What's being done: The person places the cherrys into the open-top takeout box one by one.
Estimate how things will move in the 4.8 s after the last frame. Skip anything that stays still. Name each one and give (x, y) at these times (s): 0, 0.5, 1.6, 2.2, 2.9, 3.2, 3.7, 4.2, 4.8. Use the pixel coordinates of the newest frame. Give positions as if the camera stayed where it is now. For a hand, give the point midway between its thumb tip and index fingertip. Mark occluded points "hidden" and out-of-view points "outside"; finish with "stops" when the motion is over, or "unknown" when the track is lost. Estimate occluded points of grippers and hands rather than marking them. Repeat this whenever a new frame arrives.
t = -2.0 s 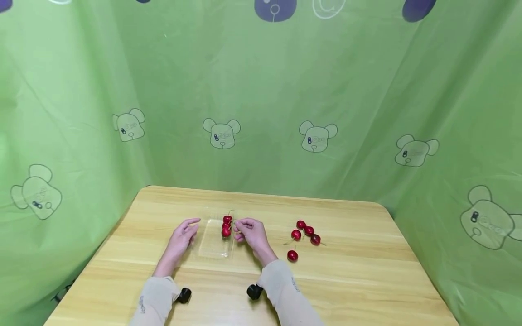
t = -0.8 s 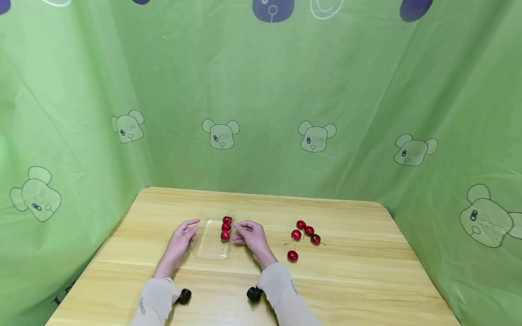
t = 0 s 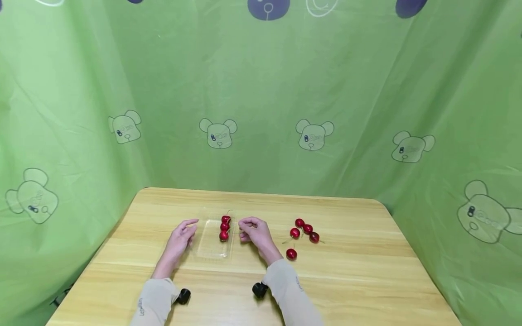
red cherry: (291, 254) (291, 254) (291, 254) (290, 254) (285, 251) (285, 250) (284, 241) stops
right hand: (252, 222) (270, 217) (309, 244) (306, 252) (305, 252) (304, 249) (304, 241) stops

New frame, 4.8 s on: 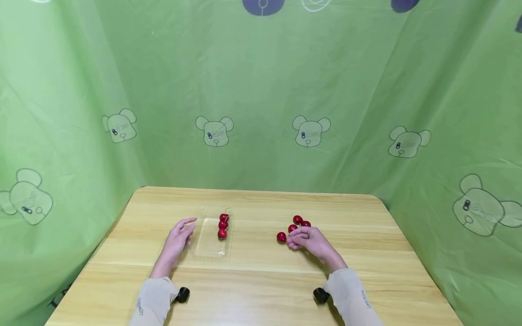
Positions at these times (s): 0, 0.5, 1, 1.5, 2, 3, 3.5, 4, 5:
red cherry: (281, 237) (284, 241) (283, 232) (282, 230) (277, 226) (259, 219) (248, 219) (237, 221) (225, 232)
right hand: (303, 236) (305, 236) (305, 229) (304, 227) (299, 222) (281, 216) (269, 214) (260, 217) (247, 227)

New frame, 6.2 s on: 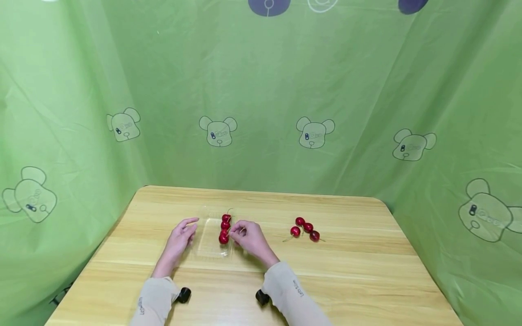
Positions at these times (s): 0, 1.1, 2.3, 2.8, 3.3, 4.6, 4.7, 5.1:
right hand: (243, 233) (242, 235) (242, 235) (242, 235) (242, 236) (291, 231) (298, 232) (326, 231)

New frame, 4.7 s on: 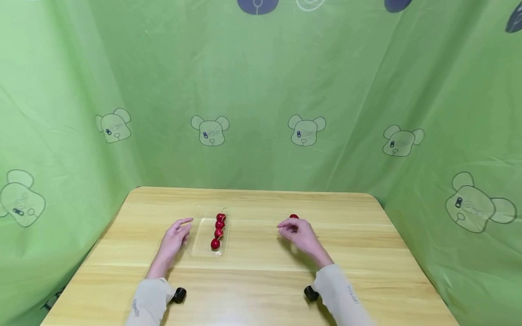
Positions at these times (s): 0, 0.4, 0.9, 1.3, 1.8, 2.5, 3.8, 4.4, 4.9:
red cherry: (308, 233) (308, 233) (308, 233) (308, 233) (308, 233) (309, 232) (311, 226) (307, 218) (302, 219)
right hand: (291, 229) (319, 228) (332, 232) (330, 234) (328, 235) (329, 236) (331, 233) (327, 225) (323, 223)

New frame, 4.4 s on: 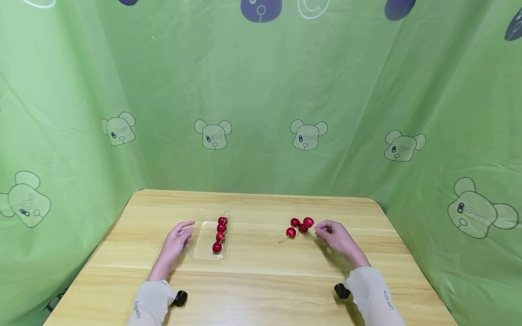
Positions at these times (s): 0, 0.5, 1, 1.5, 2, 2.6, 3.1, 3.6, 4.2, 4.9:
red cherry: (308, 222) (303, 222) (294, 222) (284, 220) (272, 219) (247, 217) (229, 216) (221, 215) (216, 216) (217, 224)
right hand: (328, 229) (324, 227) (316, 225) (306, 222) (294, 220) (269, 215) (251, 213) (240, 212) (235, 215) (233, 215)

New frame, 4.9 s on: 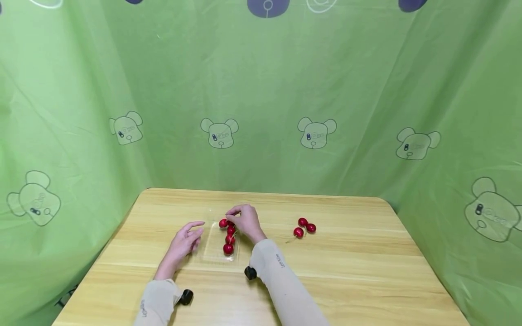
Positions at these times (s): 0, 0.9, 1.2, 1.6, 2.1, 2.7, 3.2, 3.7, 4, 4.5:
right hand: (239, 215) (240, 217) (240, 217) (240, 217) (243, 210) (267, 215) (287, 228) (301, 237) (302, 240) (301, 243)

